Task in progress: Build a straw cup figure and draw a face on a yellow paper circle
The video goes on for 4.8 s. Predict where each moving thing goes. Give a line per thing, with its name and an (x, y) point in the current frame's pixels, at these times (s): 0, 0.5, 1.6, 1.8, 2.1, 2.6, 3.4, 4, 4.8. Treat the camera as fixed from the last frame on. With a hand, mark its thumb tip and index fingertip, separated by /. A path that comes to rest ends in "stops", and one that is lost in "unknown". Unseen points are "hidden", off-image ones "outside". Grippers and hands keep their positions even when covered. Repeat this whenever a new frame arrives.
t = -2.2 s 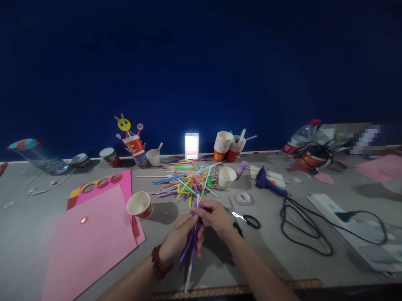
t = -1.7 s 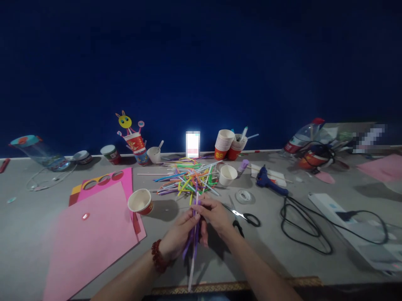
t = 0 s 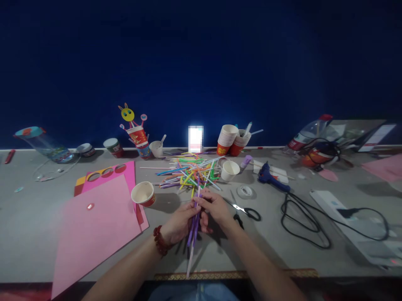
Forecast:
bundle of purple and pink straws: (194, 227) (196, 227) (196, 229) (195, 226) (192, 223) (190, 224) (187, 222) (188, 223) (184, 223)
roll of clear tape: (245, 191) (245, 191) (245, 191) (245, 191) (245, 191) (238, 197) (206, 206) (208, 211) (205, 213)
left hand: (212, 206)/(213, 212) (214, 207)/(215, 215) (213, 207)/(215, 214) (214, 207)/(214, 215) (209, 204)/(210, 210) (209, 202)/(212, 208) (202, 198)/(206, 205) (203, 214)/(209, 222) (200, 205)/(205, 212)
right hand: (204, 198)/(207, 206) (204, 198)/(207, 207) (206, 199)/(207, 209) (205, 199)/(206, 208) (221, 195)/(218, 190) (251, 203)/(249, 203) (221, 204)/(214, 205) (225, 217)/(220, 211) (223, 215)/(214, 222)

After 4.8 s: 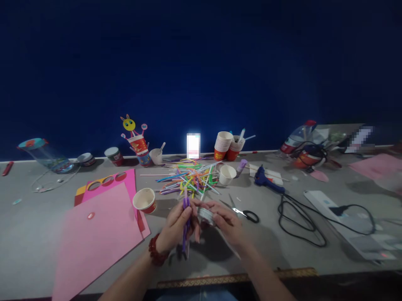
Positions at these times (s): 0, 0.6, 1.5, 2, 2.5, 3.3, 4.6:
roll of clear tape: (206, 215) (206, 216) (201, 217) (200, 214) (204, 217) (199, 214) (195, 217)
left hand: (201, 207)/(205, 215) (200, 209)/(204, 214) (197, 206)/(200, 211) (196, 202)/(199, 207) (201, 209)/(204, 213) (195, 199)/(195, 204) (200, 202)/(201, 208)
right hand: (223, 216)/(215, 224) (214, 220)/(213, 224) (217, 220)/(211, 225) (217, 220)/(209, 215) unknown

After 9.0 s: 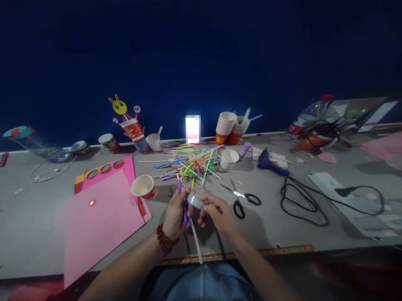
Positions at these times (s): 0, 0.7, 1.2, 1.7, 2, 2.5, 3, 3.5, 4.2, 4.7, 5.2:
bundle of purple and pink straws: (186, 212) (187, 213) (187, 213) (184, 208) (191, 208) (195, 212) (189, 217) (183, 223) (190, 223) (193, 221) (194, 222)
roll of clear tape: (196, 201) (198, 202) (197, 202) (205, 202) (210, 202) (213, 209) (220, 213) (228, 213) hidden hidden hidden
left hand: (198, 188)/(199, 192) (198, 189)/(201, 193) (201, 188)/(204, 195) (201, 190)/(204, 193) (212, 205)/(214, 200) (215, 209)/(217, 203) (208, 212)/(203, 216) (206, 204)/(207, 205) (217, 211)/(217, 211) stops
right hand: (213, 209)/(206, 205) (215, 209)/(209, 206) (215, 211)/(207, 202) (219, 212)/(218, 207) (222, 212)/(223, 210) (223, 219)/(224, 218) (220, 211)/(228, 215) (225, 212)/(226, 217) (214, 207)/(217, 212) (215, 203)/(218, 208) (215, 203)/(219, 206)

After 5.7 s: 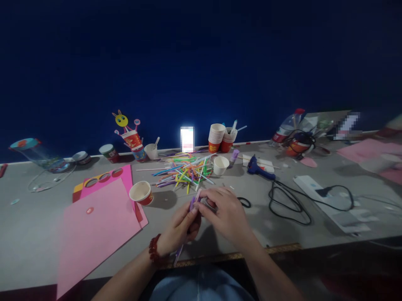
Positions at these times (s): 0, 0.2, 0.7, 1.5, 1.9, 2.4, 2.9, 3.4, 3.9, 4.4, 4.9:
roll of clear tape: hidden hidden (209, 203) (210, 205) (210, 202) (210, 204) (211, 205) (211, 210) (212, 215) (212, 220) (206, 207)
left hand: (207, 209)/(209, 214) (207, 209)/(209, 215) (206, 207)/(209, 211) (209, 208)/(208, 218) (208, 207)/(208, 215) (209, 205)/(212, 209) (210, 207)/(212, 213) (212, 212)/(209, 226) (214, 213)/(209, 226) (215, 214)/(210, 228) (209, 208)/(206, 222)
right hand: (207, 203)/(207, 200) (206, 203)/(208, 200) (206, 202)/(208, 201) (208, 203)/(211, 188) (212, 205)/(210, 199) (214, 203)/(209, 200) (209, 205)/(209, 194) (212, 206)/(206, 209) (208, 212)/(210, 209) (209, 214)/(214, 208) (219, 212)/(220, 216)

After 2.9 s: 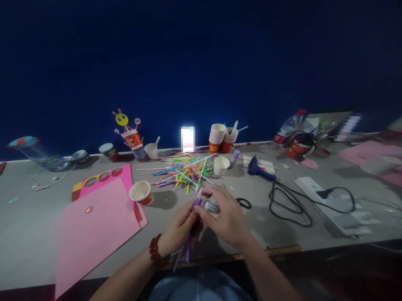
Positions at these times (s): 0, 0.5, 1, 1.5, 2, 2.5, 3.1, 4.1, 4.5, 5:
roll of clear tape: (212, 207) (212, 211) (212, 216) (212, 221) (206, 208) (200, 201) (194, 203) (200, 224) (209, 220) (209, 216)
left hand: (210, 208)/(212, 214) (212, 213)/(209, 227) (214, 214)/(209, 227) (215, 215)/(210, 229) (209, 209)/(206, 223) (214, 219)/(207, 232) (215, 217)/(208, 231) (205, 208)/(203, 222) (206, 211)/(206, 227) (204, 210)/(205, 226)
right hand: (209, 206)/(210, 195) (212, 208)/(206, 210) (208, 213)/(210, 210) (209, 216)/(214, 209) (219, 213)/(221, 217) (215, 198)/(219, 212) (203, 205)/(207, 207) (221, 234)/(217, 231) (219, 228)/(224, 225) (219, 226)/(223, 221)

